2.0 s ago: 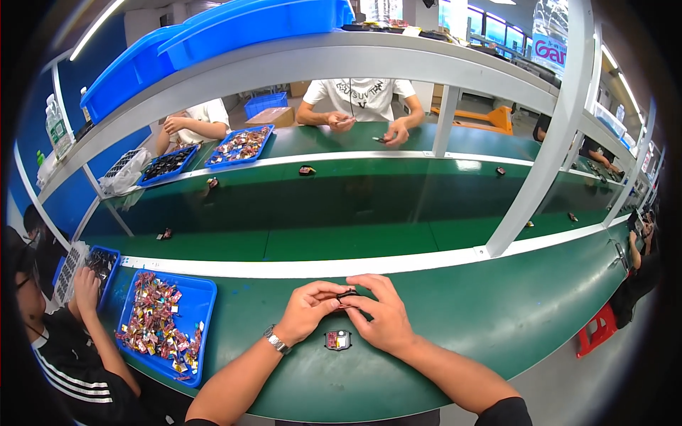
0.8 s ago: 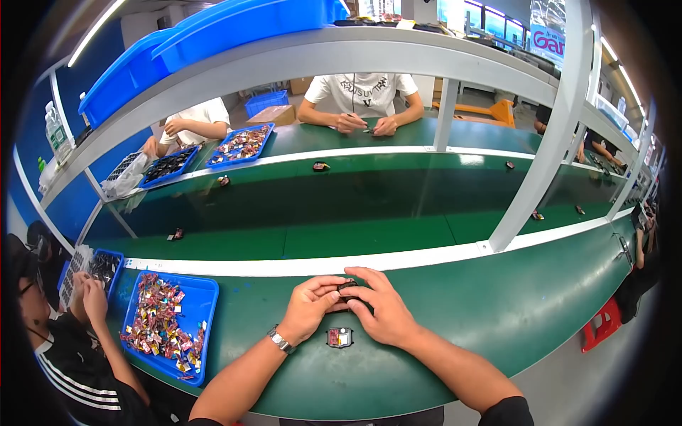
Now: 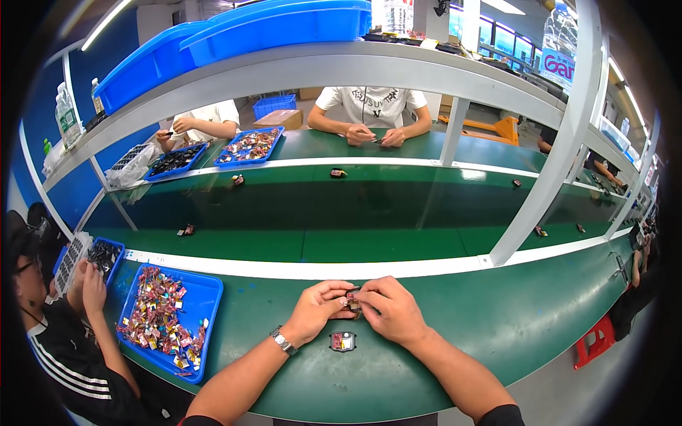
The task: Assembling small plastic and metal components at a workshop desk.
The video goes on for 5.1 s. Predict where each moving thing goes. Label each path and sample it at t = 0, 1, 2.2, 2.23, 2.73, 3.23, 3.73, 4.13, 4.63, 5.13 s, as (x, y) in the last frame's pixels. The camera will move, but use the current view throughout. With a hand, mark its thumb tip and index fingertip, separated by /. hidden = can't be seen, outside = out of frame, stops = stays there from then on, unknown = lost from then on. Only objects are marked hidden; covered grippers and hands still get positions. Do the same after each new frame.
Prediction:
black watch case with circuit board: (354, 300) (358, 305) (470, 235) stops
black watch case with circuit board: (342, 342) (342, 342) (342, 342) (342, 342) (378, 294) (357, 301) (361, 313) stops
left hand: (346, 299)/(352, 287) (348, 299)/(352, 290) (331, 285)/(338, 283) (331, 285)/(338, 284) (349, 294)/(358, 281) (349, 294)/(360, 286) (357, 307)/(366, 299) (356, 308)/(364, 297) stops
right hand: (364, 304)/(360, 297) (360, 296)/(359, 288) (374, 282)/(379, 268) (362, 304)/(368, 287) (372, 306)/(388, 279) (363, 312)/(362, 291) (368, 316)/(368, 304) stops

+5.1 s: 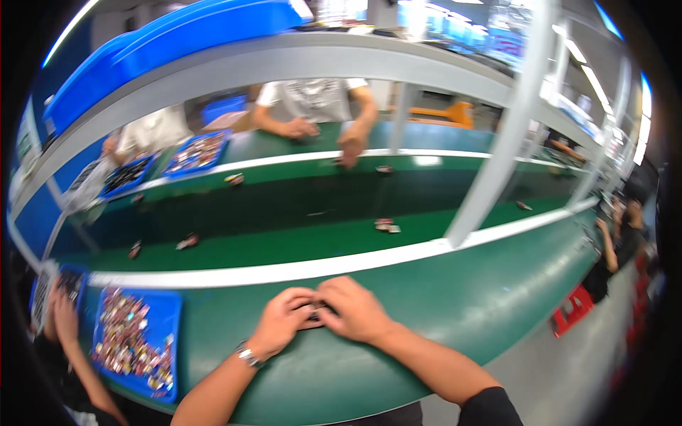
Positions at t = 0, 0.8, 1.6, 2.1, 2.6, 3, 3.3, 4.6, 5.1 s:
black watch case with circuit board: (317, 311) (313, 311) (310, 310) (311, 310) (312, 312) (313, 313) (312, 311) (312, 309) (332, 297)
left hand: (309, 309)/(314, 295) (312, 311)/(310, 298) (304, 306)/(303, 301) (305, 307)/(303, 298) (305, 307)/(305, 298) (305, 307)/(306, 297) (308, 307)/(310, 293) (308, 307)/(309, 294) (294, 307)/(295, 288)

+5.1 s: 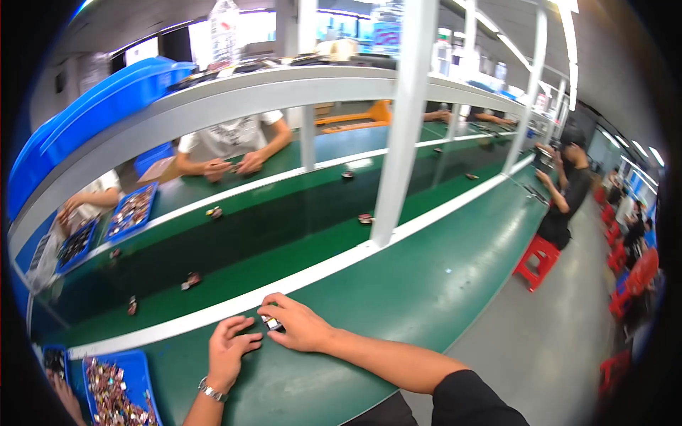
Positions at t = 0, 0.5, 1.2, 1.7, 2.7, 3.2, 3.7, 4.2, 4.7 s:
black watch case with circuit board: (272, 322) (415, 300) (506, 204) stops
black watch case with circuit board and dangling battery: (192, 281) (192, 281) (192, 281) (192, 281) (250, 339) (249, 327) (258, 326) stops
left hand: (247, 337)/(243, 320) (253, 337)/(256, 329) (253, 337)/(256, 332) (270, 339)/(275, 332) (230, 322)/(243, 322) (246, 329)/(247, 313) (254, 330)/(255, 313) (256, 333)/(259, 318) (253, 331)/(254, 319)
right hand: (274, 331)/(263, 313) (408, 309)/(410, 293) (398, 282)/(397, 265) (262, 296)/(261, 295) (260, 351)/(233, 304) (262, 331)/(248, 318) (268, 330)/(262, 325) (267, 335)/(263, 330) (263, 337)/(260, 330)

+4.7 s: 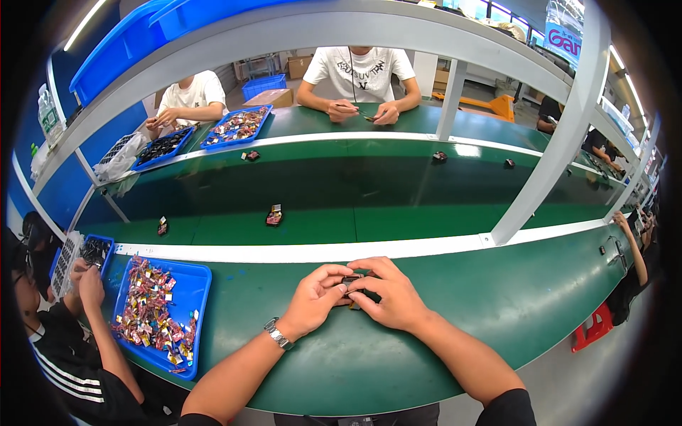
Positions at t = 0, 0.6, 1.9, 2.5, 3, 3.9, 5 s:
black watch case with circuit board and dangling battery: (351, 288) (349, 287) (350, 286) (348, 286) (348, 286) (346, 289) (408, 215)
right hand: (354, 297)/(353, 288) (351, 296)/(350, 287) (351, 297)/(347, 288) (358, 291)/(354, 282) (362, 286)/(355, 280) (352, 284)/(351, 275) (410, 208)/(414, 206)

